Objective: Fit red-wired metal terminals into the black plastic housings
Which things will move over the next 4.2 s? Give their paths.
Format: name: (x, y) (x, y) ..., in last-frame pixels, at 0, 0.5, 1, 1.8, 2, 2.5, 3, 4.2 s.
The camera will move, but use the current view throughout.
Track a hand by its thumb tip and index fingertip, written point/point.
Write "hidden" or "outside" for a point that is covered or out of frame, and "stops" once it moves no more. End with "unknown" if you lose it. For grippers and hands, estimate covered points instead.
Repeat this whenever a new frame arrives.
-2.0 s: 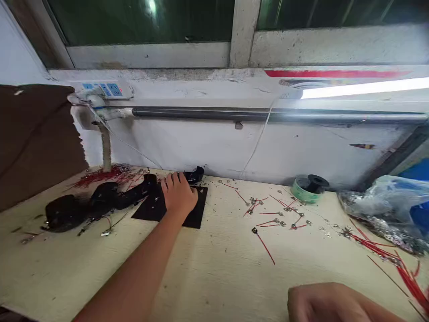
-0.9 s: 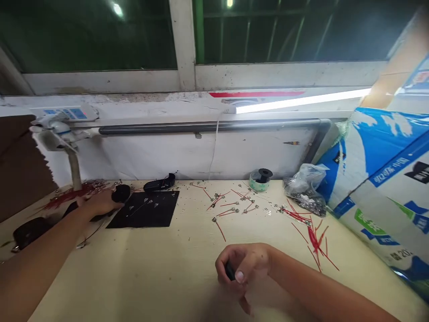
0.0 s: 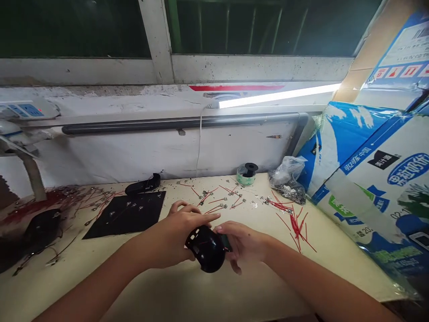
black plastic housing with wires: (205, 248) (207, 225) (194, 236) (196, 247) (196, 247) (193, 250) (192, 252) (191, 240)
small dark green tool: (226, 242) (228, 239) (223, 233) (217, 220) (217, 219) (215, 222) (215, 223) hidden
left hand: (193, 254)/(221, 218) (203, 214)/(207, 195) (210, 217)/(207, 219) (213, 225)/(214, 224) (212, 225)/(214, 227) (213, 231)/(210, 230) (213, 234)/(210, 232) (206, 220)/(203, 206)
right hand: (215, 233)/(218, 245) (214, 229)/(215, 232) (211, 230)/(222, 242) (211, 220)/(213, 223) (211, 220)/(214, 227) (209, 224)/(218, 234) (209, 223)/(214, 235) (226, 206)/(225, 202)

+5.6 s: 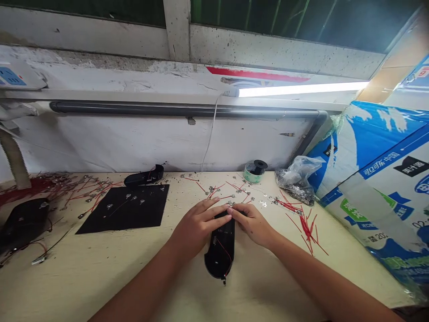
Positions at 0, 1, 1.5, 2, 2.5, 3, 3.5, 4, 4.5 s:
black plastic housing with wires: (221, 246) (223, 238) (223, 234) (224, 237) (224, 243) (227, 245) (227, 244) (227, 244) (233, 231)
left hand: (209, 219)/(232, 216) (218, 222)/(224, 225) (216, 222)/(222, 226) (220, 226)/(223, 230) (220, 229)/(223, 233) (222, 232)/(225, 235) (217, 232)/(223, 241) (217, 233)/(221, 242) (221, 218)/(221, 209)
right hand: (228, 207)/(234, 221) (230, 204)/(239, 218) (232, 203)/(237, 217) (232, 206)/(240, 219) (229, 208)/(240, 222) (229, 209)/(240, 222) (228, 208)/(238, 223) (227, 208)/(237, 223) (235, 201)/(241, 215)

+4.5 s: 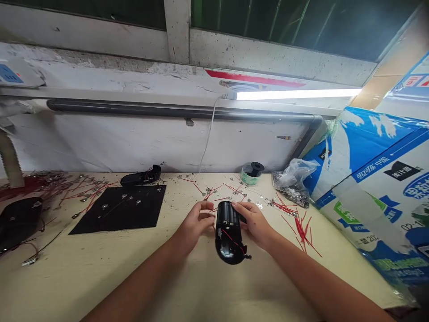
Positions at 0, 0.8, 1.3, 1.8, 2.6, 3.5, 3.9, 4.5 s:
black plastic housing with wires: (229, 233) (205, 211) (210, 216) (220, 226) (221, 228) (219, 224) (204, 206) (206, 208)
small dark green tool: hidden (244, 269) (239, 211) (233, 214) (227, 226) (230, 223) (246, 225) (249, 230)
left hand: (217, 219)/(217, 211) (201, 202)/(206, 202) (207, 206)/(210, 207) (219, 213)/(221, 213) (219, 215)/(223, 209) (218, 211)/(220, 209) (203, 199)/(201, 199) (205, 201)/(204, 199)
right hand: (231, 203)/(237, 217) (254, 302)/(248, 277) (237, 205)/(239, 210) (233, 208)/(229, 211) (219, 217)/(220, 219) (225, 210)/(225, 214) (227, 223)/(229, 217) (231, 222)/(227, 222)

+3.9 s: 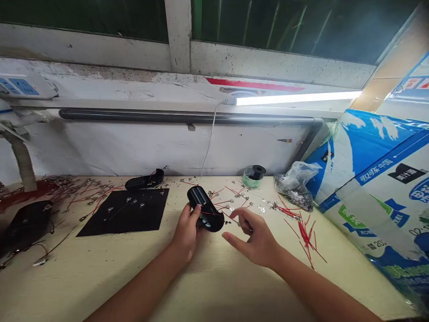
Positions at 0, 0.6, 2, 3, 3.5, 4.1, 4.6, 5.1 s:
black plastic housing with wires: (205, 209) (208, 212) (208, 214) (208, 214) (206, 216) (209, 226) (211, 232) (214, 234)
small dark green tool: (247, 229) (250, 234) (249, 236) (248, 217) (250, 216) (253, 214) (248, 217) (240, 223)
red-wired metal terminal: (229, 218) (229, 218) (229, 218) (229, 218) (229, 218) (228, 209) (222, 214) (219, 221)
left hand: (204, 203)/(203, 202) (207, 204)/(206, 203) (207, 207)/(206, 201) (210, 206)/(205, 202) (205, 202)/(204, 202) (207, 212)/(209, 209) (208, 219)/(207, 201) (215, 217)/(215, 219)
right hand: (228, 227)/(231, 221) (232, 226)/(228, 226) (233, 232)/(240, 242) (236, 222)/(234, 213) (240, 224)/(238, 224) (238, 210)/(236, 211) (230, 213)/(229, 210) (222, 220)/(224, 226)

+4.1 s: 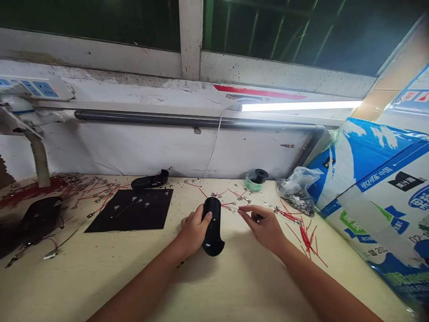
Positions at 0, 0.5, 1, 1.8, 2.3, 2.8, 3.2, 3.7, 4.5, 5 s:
black plastic housing with wires: (212, 226) (214, 233) (217, 235) (221, 239) (218, 247) (215, 249) (216, 250) (217, 251) (221, 263) (221, 264)
small dark green tool: (256, 216) (251, 219) (243, 224) (236, 217) (230, 225) (233, 223) (232, 222) (235, 221) (235, 220) (231, 221)
red-wired metal terminal: (231, 210) (226, 215) (223, 221) (220, 224) (221, 225) (223, 222) (224, 222) (224, 222) (223, 222) (224, 226)
left hand: (211, 212)/(212, 210) (212, 220)/(210, 202) (219, 217)/(218, 220) (219, 218)/(218, 221) (220, 218)/(220, 221) (222, 219)/(220, 223) (223, 222)/(222, 224) (223, 221)/(221, 215) (223, 221)/(223, 226) (223, 225)/(223, 232)
right hand: (241, 212)/(239, 213) (234, 214)/(232, 212) (226, 221)/(228, 227) (230, 216)/(230, 213) (225, 222)/(224, 229) (230, 215)/(231, 225) (229, 216)/(229, 226) (226, 219)/(231, 226) stops

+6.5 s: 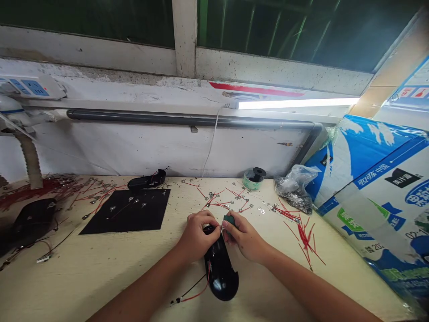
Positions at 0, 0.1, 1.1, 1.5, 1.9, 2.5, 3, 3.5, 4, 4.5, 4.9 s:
black plastic housing with wires: (220, 265) (220, 265) (218, 268) (219, 269) (228, 256) (225, 237) (226, 239) (225, 240) (226, 237) (228, 224) (225, 229)
small dark green tool: (229, 221) (229, 221) (236, 215) (236, 240) (237, 227) (238, 221) (238, 221) (237, 221) (238, 220) (242, 213) (239, 215)
red-wired metal terminal: (221, 227) (221, 227) (220, 222) (214, 219) (214, 217) (220, 226) hidden hidden hidden hidden hidden
left hand: (221, 225)/(221, 233) (222, 225)/(222, 232) (218, 221)/(218, 228) (215, 217)/(214, 224) (213, 215)/(214, 221) (217, 224)/(220, 229) (217, 226)/(223, 232) (218, 230)/(224, 235) (221, 227)/(226, 232) (216, 217)/(212, 201) (223, 216)/(223, 212)
right hand: (221, 220)/(227, 229) (221, 220)/(227, 229) (228, 212)/(226, 213) (222, 247)/(234, 252) (222, 234)/(227, 235) (226, 219)/(231, 226) (224, 217)/(229, 224) (223, 217)/(229, 226) (224, 216)/(231, 226) (230, 207)/(232, 216) (229, 209)/(230, 216)

